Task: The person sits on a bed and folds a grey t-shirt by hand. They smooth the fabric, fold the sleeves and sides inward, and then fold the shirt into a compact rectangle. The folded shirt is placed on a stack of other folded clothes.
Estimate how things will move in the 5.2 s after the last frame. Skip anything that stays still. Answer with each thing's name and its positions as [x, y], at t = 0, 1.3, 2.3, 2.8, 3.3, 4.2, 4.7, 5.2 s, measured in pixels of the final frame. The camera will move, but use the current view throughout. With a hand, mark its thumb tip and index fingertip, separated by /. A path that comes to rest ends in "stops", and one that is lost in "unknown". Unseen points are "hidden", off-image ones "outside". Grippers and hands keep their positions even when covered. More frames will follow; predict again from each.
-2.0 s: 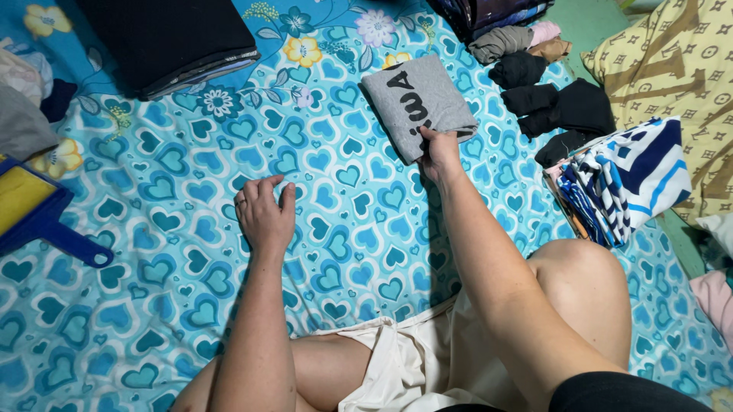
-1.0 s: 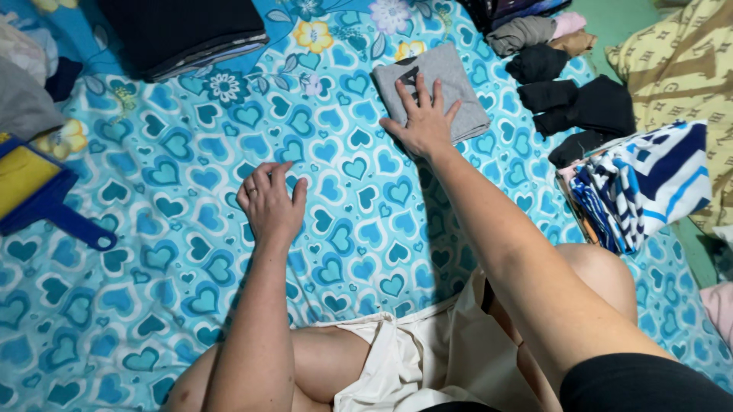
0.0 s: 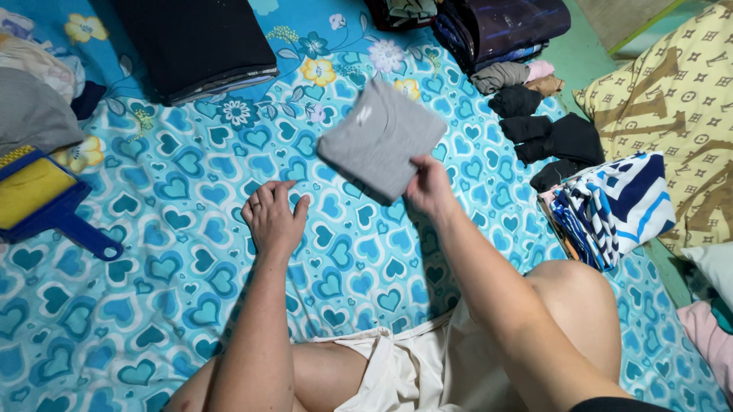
folded grey t-shirt with black lettering: [381, 140] [341, 15] [314, 17] stops
blue and yellow lint roller: [39, 197] [39, 197] [39, 197] [2, 214] outside outside stops
grey t-shirt with red print: [32, 110] [32, 110] [32, 110] [32, 110] [32, 110] outside [102, 250] [348, 198]
left hand: [307, 201]/[292, 183] [290, 185]/[282, 184] [258, 188]/[249, 183] [83, 192]/[12, 159] [31, 289]/[29, 276] outside [327, 279]/[318, 273] [364, 316]/[353, 311]
right hand: [414, 156]/[401, 147] [344, 28]/[336, 34] [269, 211]/[268, 180] [268, 221]/[263, 196] [266, 220]/[260, 196] [263, 211]/[259, 187] [277, 162]/[252, 190] [550, 154]/[538, 140]

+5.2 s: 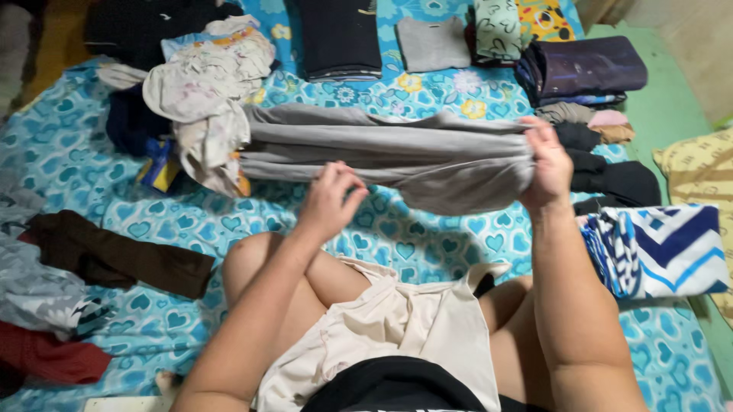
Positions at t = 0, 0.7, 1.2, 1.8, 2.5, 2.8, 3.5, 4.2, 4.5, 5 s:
grey t-shirt with red print: [395, 158] [396, 199] [392, 199] [405, 207] [408, 210] [413, 215] [433, 228] [427, 236] [422, 237] [431, 238]
left hand: [364, 193]/[359, 187] [386, 236]/[384, 217] [426, 232]/[422, 230] [441, 207]/[430, 202] [446, 207]/[444, 206] [449, 197]/[450, 202] [456, 215]/[462, 207] [443, 237]/[435, 214] [405, 197]/[411, 189] [407, 210]/[421, 207]
right hand: [533, 128]/[524, 117] [487, 203]/[514, 186] [469, 200]/[457, 214] [444, 225]/[438, 220] [451, 210]/[453, 193] [470, 199]/[460, 196] [491, 192]/[496, 186] [491, 204]/[482, 199] [449, 237]/[444, 220] [484, 226]/[459, 212]

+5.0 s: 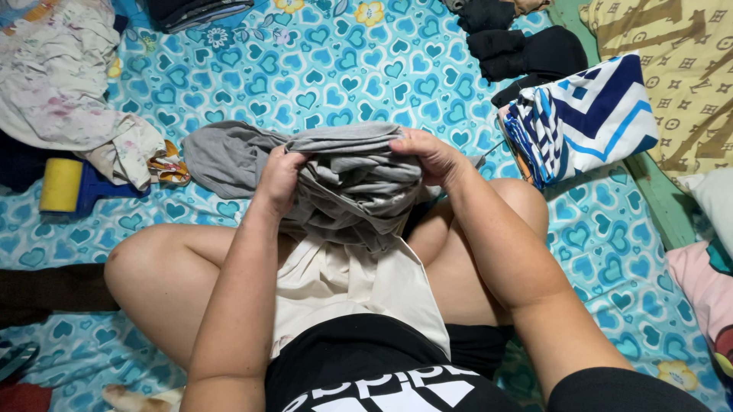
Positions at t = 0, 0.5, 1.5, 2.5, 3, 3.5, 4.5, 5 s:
grey t-shirt with red print: [332, 177] [338, 176] [332, 174] [343, 167] [353, 161] [358, 150] [344, 162] [347, 171]
left hand: [310, 152]/[328, 143] [311, 138]/[348, 142] [304, 192]/[301, 211] [244, 126]/[240, 112] [313, 152]/[315, 113] [331, 119]/[321, 130] [292, 124]/[295, 114] [309, 153]/[299, 139]
right hand: [392, 144]/[366, 136] [379, 140]/[371, 135] [383, 144]/[399, 108] [434, 113]/[450, 89] [387, 112]/[380, 119] [409, 96]/[396, 97] [391, 134]/[377, 125] [389, 131]/[379, 125]

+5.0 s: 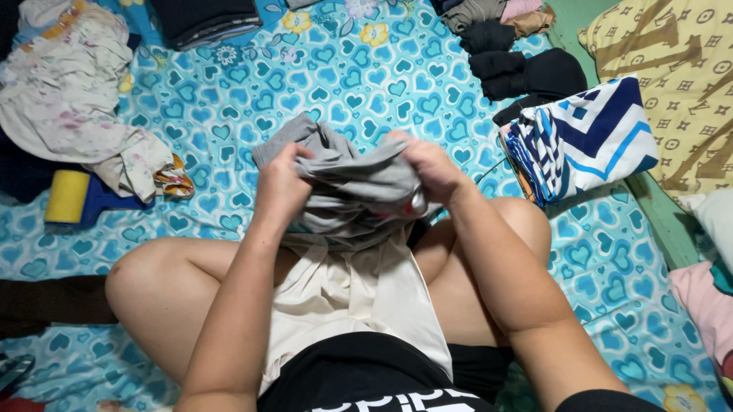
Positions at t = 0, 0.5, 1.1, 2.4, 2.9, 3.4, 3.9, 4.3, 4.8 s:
grey t-shirt with red print: [349, 187] [348, 183] [348, 182] [361, 180] [355, 163] [345, 149] [341, 163] [344, 130] [345, 163]
left hand: [312, 166]/[303, 153] [310, 177]/[310, 147] [314, 170]/[311, 143] [397, 231]/[356, 178] [324, 167]/[339, 165] [244, 129]/[270, 125] [355, 182]/[344, 180] [170, 142]/[172, 147] [345, 186]/[329, 174]
right hand: [392, 149]/[384, 142] [382, 158]/[370, 147] [378, 163]/[364, 147] [410, 124]/[399, 117] [411, 131]/[416, 126] [428, 114]/[421, 116] [378, 161]/[378, 152] [515, 86]/[503, 88] [375, 164]/[374, 158]

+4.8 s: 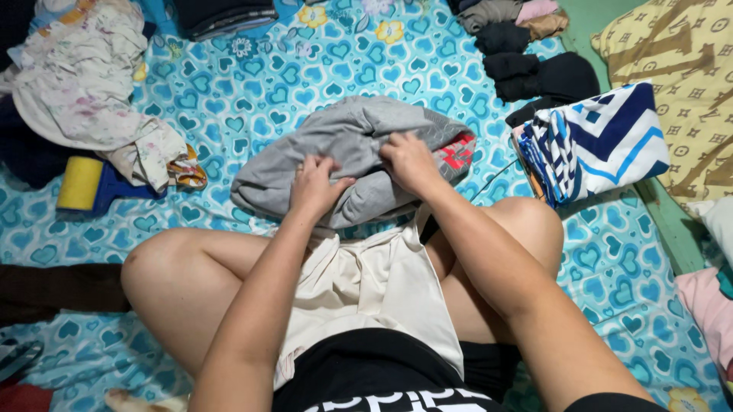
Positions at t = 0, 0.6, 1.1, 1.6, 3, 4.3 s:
grey t-shirt with red print: [353, 158] [351, 154] [357, 159] [348, 153] [368, 179] [356, 178]
left hand: [352, 181]/[336, 169] [208, 135]/[217, 136] [295, 188]/[285, 177] [219, 120]/[237, 120] [267, 164]/[252, 170] [226, 147]/[209, 140]
right hand: [383, 160]/[382, 154] [479, 104]/[478, 94] [412, 164]/[408, 140] [478, 92]/[470, 105] [481, 107]/[463, 109] [475, 116]/[469, 111]

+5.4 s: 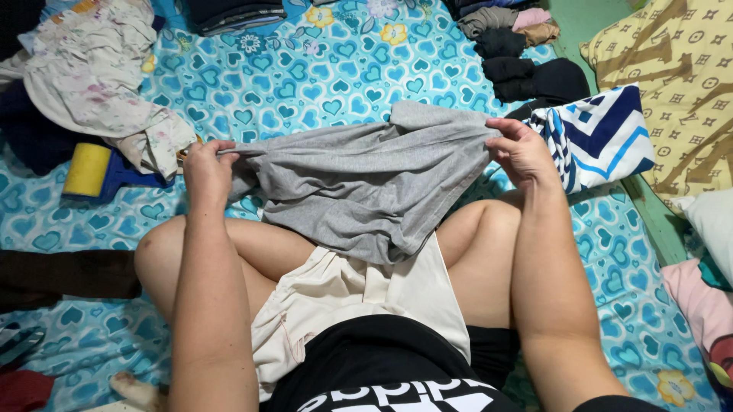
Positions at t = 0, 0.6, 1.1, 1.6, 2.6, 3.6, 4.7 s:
grey t-shirt with red print: [364, 177] [361, 40] [365, 8] [349, 26] [355, 113] [361, 119] [359, 88]
left hand: [236, 154]/[229, 144] outside outside outside [223, 6]/outside [351, 51]/[333, 28] [348, 179]/[327, 152]
right hand: [487, 141]/[488, 124] outside outside unknown

